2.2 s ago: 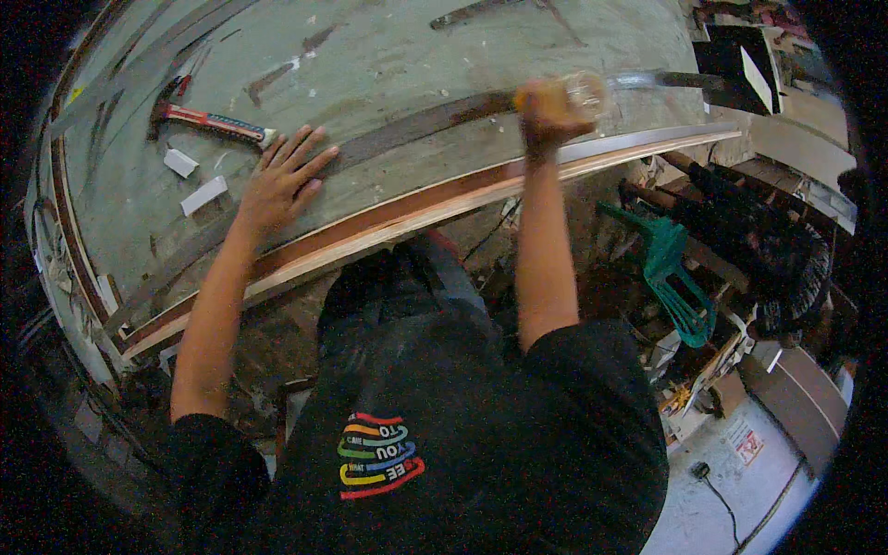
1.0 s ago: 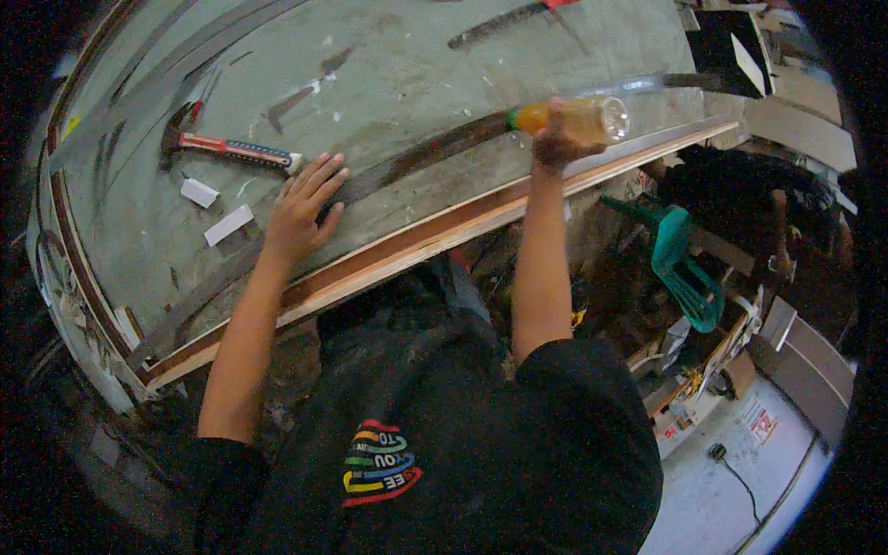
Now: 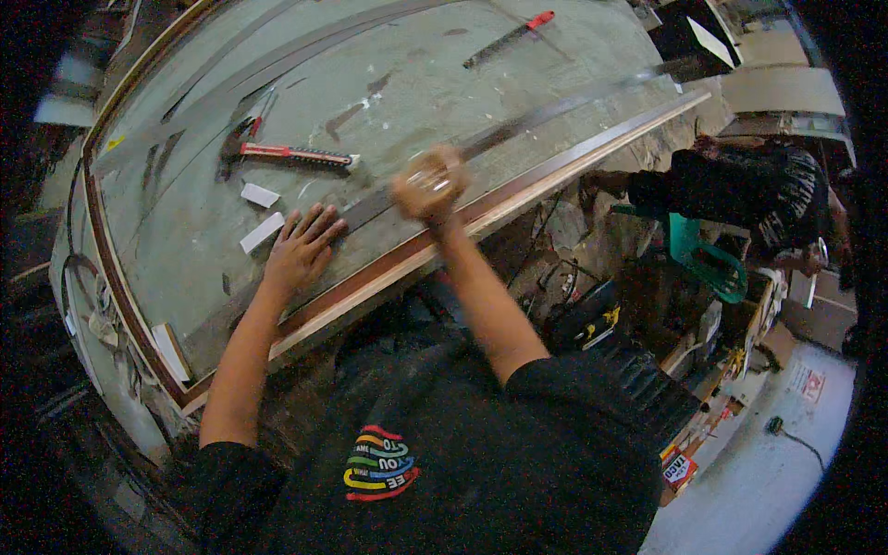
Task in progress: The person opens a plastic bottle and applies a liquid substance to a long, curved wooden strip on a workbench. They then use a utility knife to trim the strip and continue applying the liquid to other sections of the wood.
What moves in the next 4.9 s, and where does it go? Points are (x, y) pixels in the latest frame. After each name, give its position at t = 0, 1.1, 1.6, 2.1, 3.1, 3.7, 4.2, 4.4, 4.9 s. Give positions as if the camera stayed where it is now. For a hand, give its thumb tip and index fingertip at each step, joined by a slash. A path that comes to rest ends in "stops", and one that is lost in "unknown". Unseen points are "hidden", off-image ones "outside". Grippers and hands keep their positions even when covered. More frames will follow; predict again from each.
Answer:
clear plastic bottle with green cap and amber liquid: (431, 180) (436, 143) (298, 230) (400, 201) (486, 163) (343, 242) (426, 178) (427, 196) (444, 210)
left hand: (326, 247)/(341, 221) (304, 267)/(312, 245) (302, 279)/(305, 261) (289, 279)/(303, 257) (286, 289)/(299, 266) (286, 288)/(300, 265) (290, 284)/(304, 261) stops
right hand: (400, 174)/(434, 152) (397, 145)/(431, 131) (289, 225)/(313, 201) (380, 189)/(411, 173) (447, 147)/(461, 147) (330, 222)/(346, 209) (440, 168)/(438, 163) (477, 167)/(447, 162) (449, 196)/(465, 163)

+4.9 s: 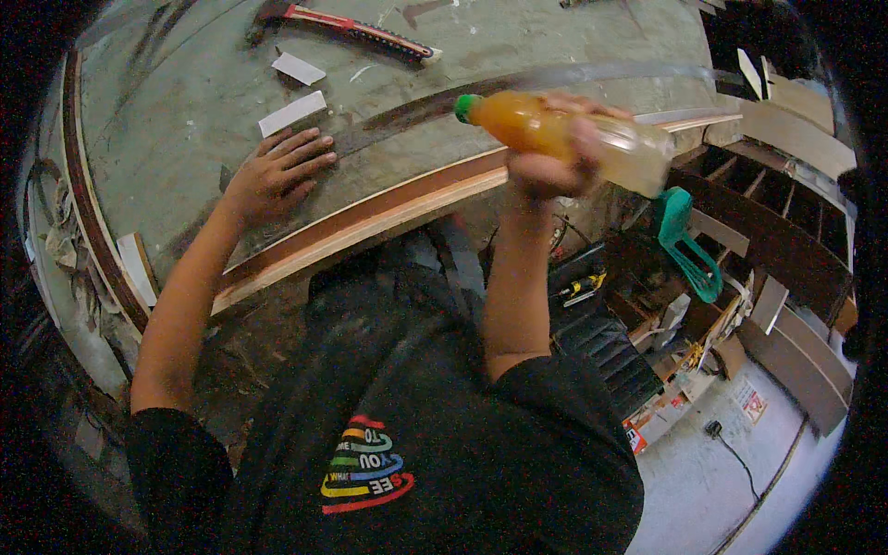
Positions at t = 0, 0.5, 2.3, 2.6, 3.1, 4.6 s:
clear plastic bottle with green cap and amber liquid: (562, 137) (594, 78) (548, 98) (624, 70) (701, 73) (578, 79)
left hand: (304, 180)/(329, 155) (288, 197)/(312, 169) (254, 217)/(274, 186) (265, 211)/(274, 169) (297, 197)/(269, 165) (354, 163)/(320, 140)
right hand: (580, 126)/(594, 99) (583, 58)/(592, 64) (540, 73)/(574, 64) (580, 55)/(638, 61) (685, 57)/(695, 63) (543, 75)/(572, 58)

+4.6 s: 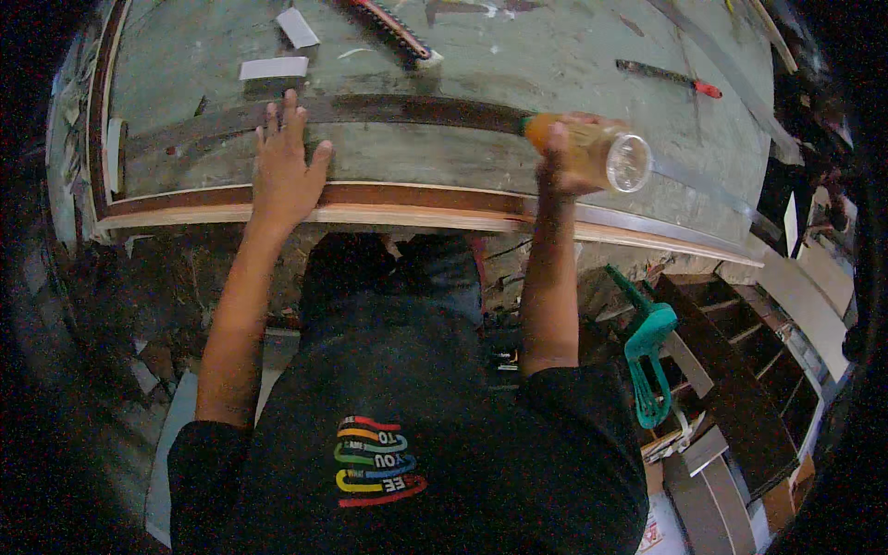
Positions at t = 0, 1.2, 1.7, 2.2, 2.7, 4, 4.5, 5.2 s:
clear plastic bottle with green cap and amber liquid: (590, 150) (515, 143) (351, 153) (380, 125) (484, 127) (393, 127) (312, 119) (330, 112)
left hand: (319, 144)/(298, 108) (225, 135)/(236, 124) (218, 140)/(223, 130) (179, 149)/(192, 137) (177, 149)/(189, 138) (184, 146)/(190, 137) stops
right hand: (549, 128)/(594, 123) (488, 109)/(489, 121) (274, 120)/(286, 125) (340, 87)/(368, 89) (461, 92)/(462, 99) (363, 95)/(380, 100) (291, 94)/(298, 100) (290, 91)/(303, 89)

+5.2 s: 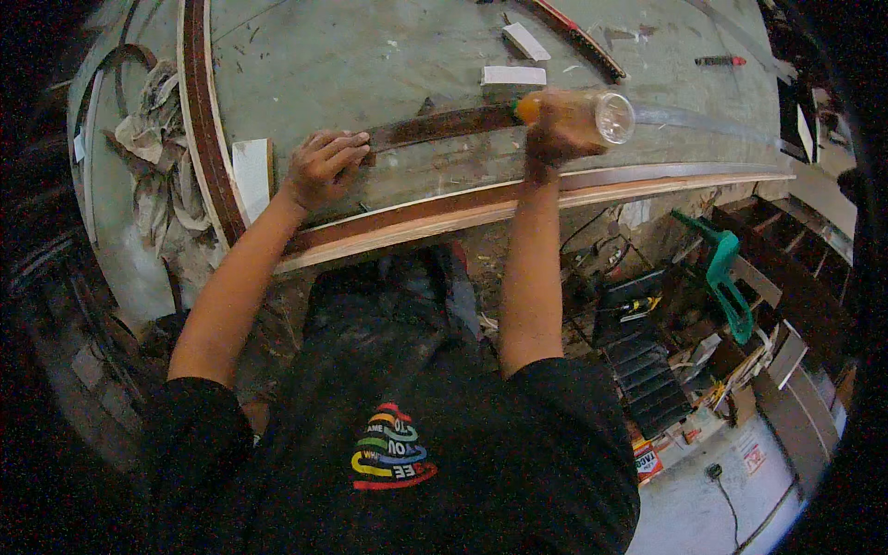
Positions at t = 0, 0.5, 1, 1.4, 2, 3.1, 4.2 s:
clear plastic bottle with green cap and amber liquid: (577, 115) (481, 124) (410, 132) (494, 113) (474, 108) (339, 200) (338, 206)
left hand: (353, 161)/(363, 147) (355, 161)/(369, 138) (351, 178)/(360, 143) (352, 179)/(360, 147) (361, 192)/(357, 149) (393, 139)/(439, 84) (396, 149)/(449, 71)
right hand: (520, 95)/(543, 94) (432, 97)/(465, 99) (360, 120)/(429, 111) (450, 85)/(486, 84) (417, 91)/(478, 87) (308, 183)/(330, 163) (295, 193)/(330, 168)

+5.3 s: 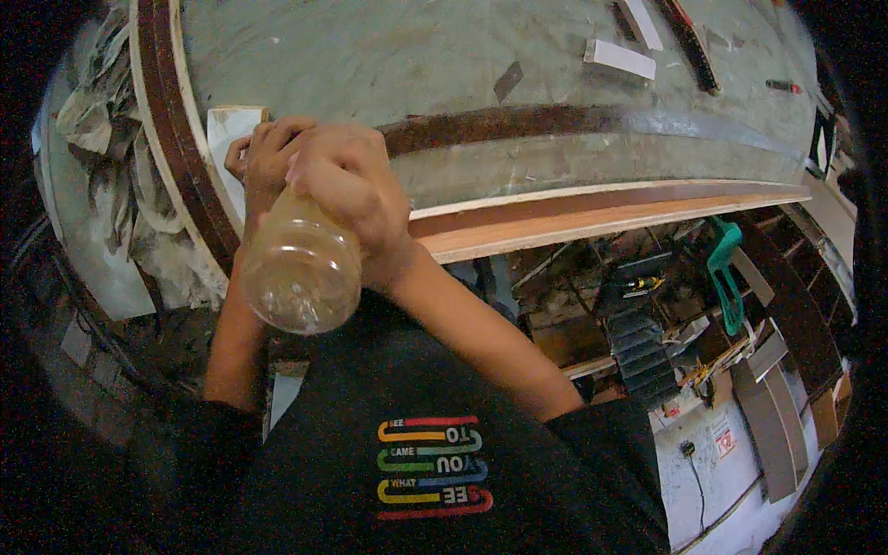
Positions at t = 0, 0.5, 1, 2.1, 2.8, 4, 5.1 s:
clear plastic bottle with green cap and amber liquid: (305, 258) (585, 167) (541, 189) (638, 176) (550, 204) (415, 216) (651, 183)
left hand: (335, 175)/(328, 134) (344, 163)/(307, 80) (349, 166)/(315, 78) (348, 168)/(307, 81) (353, 158)/(310, 77) (364, 152)/(313, 79) (350, 163)/(297, 84)
right hand: (280, 213)/(300, 191) (495, 147)/(545, 120) (473, 174)/(527, 144) (590, 144)/(653, 124) (488, 174)/(549, 119) (408, 194)/(424, 160) (619, 156)/(664, 132)

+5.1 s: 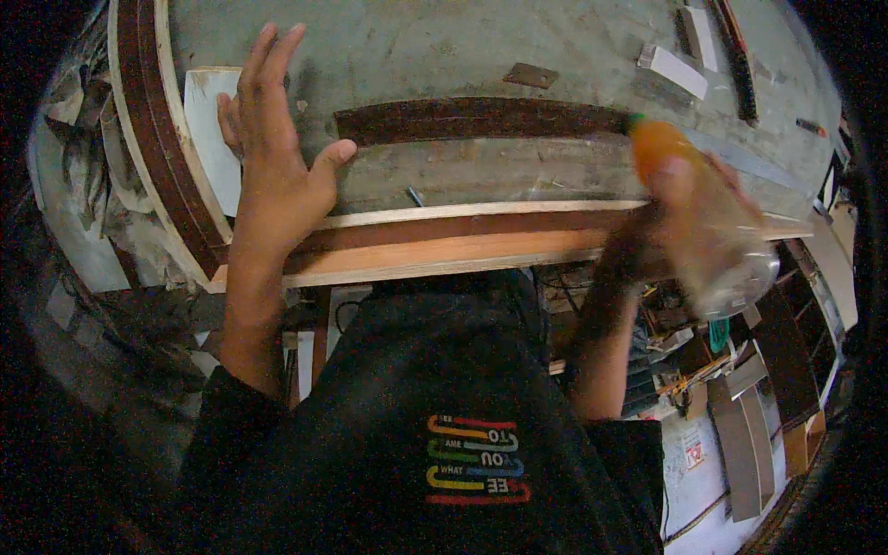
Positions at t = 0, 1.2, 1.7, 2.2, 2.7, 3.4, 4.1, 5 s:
clear plastic bottle with green cap and amber liquid: (698, 215) (710, 238) (705, 239) (711, 264) (414, 305) (344, 251) (548, 168) (658, 308)
long dark wooden veneer strip: (746, 161) (746, 161) (746, 161) (746, 161) (746, 161) (746, 161) (746, 161) (712, 142)
left hand: (352, 139)/(298, 38) (299, 138)/(308, 98) (303, 130)/(298, 80) (320, 152)/(307, 87) (318, 162)/(323, 102) (342, 171)/(344, 118) (348, 148)/(334, 120) (369, 185)/(363, 111)
right hand: (672, 179)/(717, 161) (749, 247)/(727, 200) (753, 252)/(733, 217) (769, 319)/(768, 253) (363, 308)/(374, 256) (324, 222)/(322, 193) (531, 158)/(569, 104) (687, 334)/(682, 297)

